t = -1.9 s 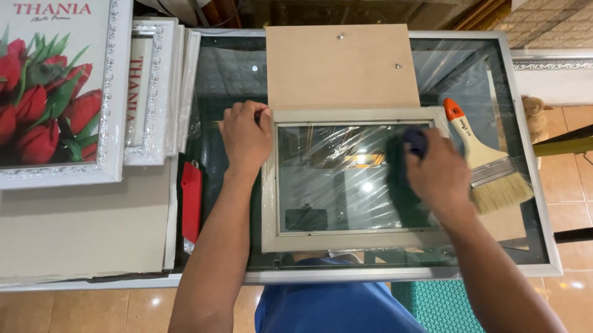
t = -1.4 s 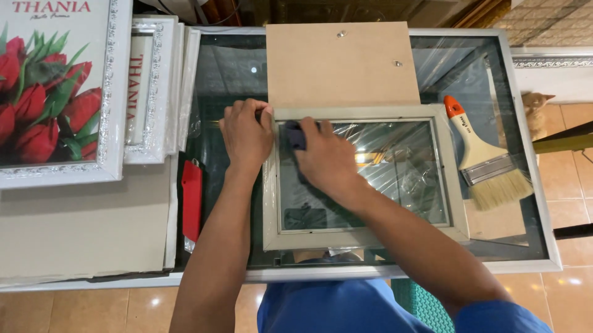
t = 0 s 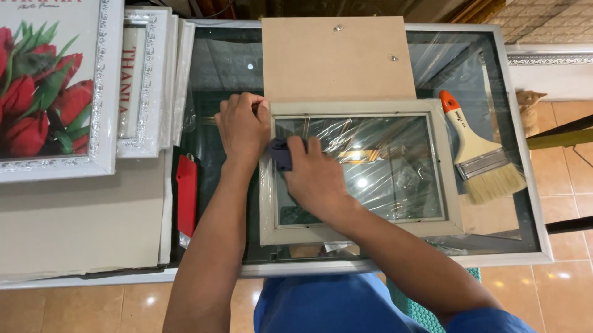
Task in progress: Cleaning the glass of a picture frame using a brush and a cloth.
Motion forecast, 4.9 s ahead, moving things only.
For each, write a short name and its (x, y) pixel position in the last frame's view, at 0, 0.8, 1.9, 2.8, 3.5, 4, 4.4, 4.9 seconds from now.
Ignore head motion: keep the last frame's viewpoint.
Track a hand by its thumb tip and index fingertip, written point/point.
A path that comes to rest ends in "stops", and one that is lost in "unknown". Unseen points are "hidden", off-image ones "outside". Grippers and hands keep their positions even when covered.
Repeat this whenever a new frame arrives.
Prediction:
dark purple cloth: (281, 154) (342, 177) (288, 219) (420, 125) (329, 209) (417, 191) (290, 176) (425, 167)
left hand: (266, 105)/(261, 106) (265, 105)/(263, 107) (262, 103)/(261, 106) (271, 106)/(257, 106) (273, 107)/(259, 106) (275, 107)/(261, 106) stops
right hand: (293, 166)/(297, 149) (349, 195)/(354, 162) (310, 231)/(289, 205) (428, 131)/(425, 116) (342, 214)/(322, 208) (436, 210)/(415, 181) (305, 192)/(290, 155) (434, 175)/(436, 151)

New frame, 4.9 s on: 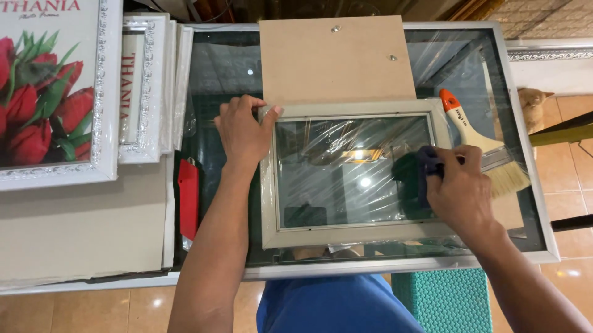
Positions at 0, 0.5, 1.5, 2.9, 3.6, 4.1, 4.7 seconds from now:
dark purple cloth: (428, 166) (299, 171) (409, 143) (272, 129) (273, 125) (419, 118) (419, 207)
left hand: (277, 109)/(261, 108) (276, 110)/(260, 109) (275, 109)/(261, 108) (262, 103)/(260, 112) (267, 109)/(261, 110) stops
right hand: (438, 175)/(438, 150) (302, 176)/(300, 158) (405, 146)/(417, 126) (284, 137)/(277, 123) (281, 131)/(276, 115) (417, 125)/(416, 111) (430, 223)/(412, 214)

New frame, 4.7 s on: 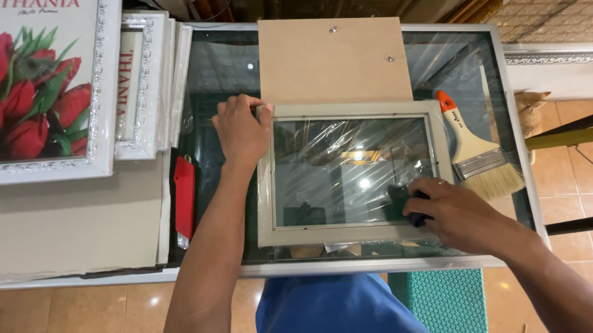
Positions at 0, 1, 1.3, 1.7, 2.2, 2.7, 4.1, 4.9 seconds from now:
dark purple cloth: (418, 209) (350, 191) (289, 189) (422, 184) (311, 176) (328, 164) (406, 127) (290, 215)
right hand: (429, 226)/(410, 216) (363, 205)/(338, 197) (303, 193)/(285, 193) (427, 195)/(411, 185) (308, 187)/(300, 167) (323, 169)/(329, 160) (396, 129)/(411, 118) (299, 230)/(289, 205)

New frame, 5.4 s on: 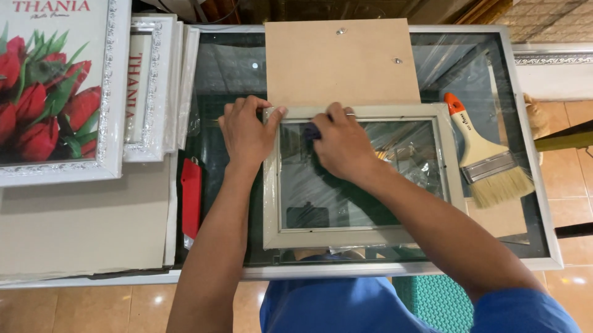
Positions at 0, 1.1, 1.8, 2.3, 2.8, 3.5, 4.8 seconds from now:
dark purple cloth: (312, 132) (283, 208) (302, 173) (428, 157) (318, 150) (308, 133) (282, 130)
right hand: (319, 141)/(318, 125) (289, 221)/(279, 210) (301, 184)/(299, 159) (417, 167)/(436, 150) (322, 163)/(324, 146) (308, 146)/(314, 129) (290, 141)/(282, 120)

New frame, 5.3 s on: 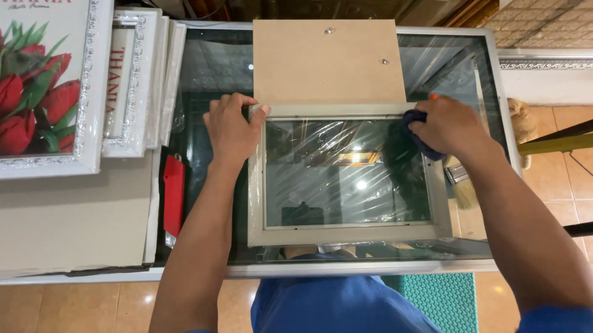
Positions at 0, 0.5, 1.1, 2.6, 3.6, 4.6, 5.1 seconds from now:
dark purple cloth: (419, 131) (406, 211) (265, 205) (308, 143) (312, 159) (327, 159) (364, 173)
left hand: (265, 110)/(253, 108) (259, 108)/(249, 105) (263, 108)/(250, 106) (313, 133)/(293, 117) (315, 141)/(297, 138) (331, 138)/(311, 130) (375, 144)/(358, 132)
right hand: (417, 125)/(417, 119) (414, 218)/(404, 207) (259, 208)/(253, 191) (421, 113)/(416, 105) (423, 110)/(411, 102) stops

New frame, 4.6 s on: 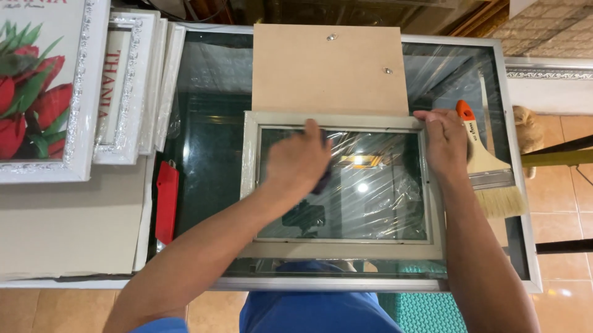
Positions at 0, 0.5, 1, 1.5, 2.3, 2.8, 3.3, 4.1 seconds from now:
dark purple cloth: (323, 165) (362, 181) (370, 179) (301, 186) (334, 200) (392, 200) (271, 203) (310, 204)
left hand: (329, 143)/(308, 134) (373, 152)/(357, 137) (384, 149)/(365, 137) (308, 166)/(289, 162) (342, 180)/(325, 172) (411, 184)/(390, 173) (275, 193)/(253, 186) (313, 189)/(294, 185)
right hand: (431, 117)/(415, 113) (429, 114)/(414, 111) (435, 111)/(415, 110) (418, 121)/(415, 113) stops

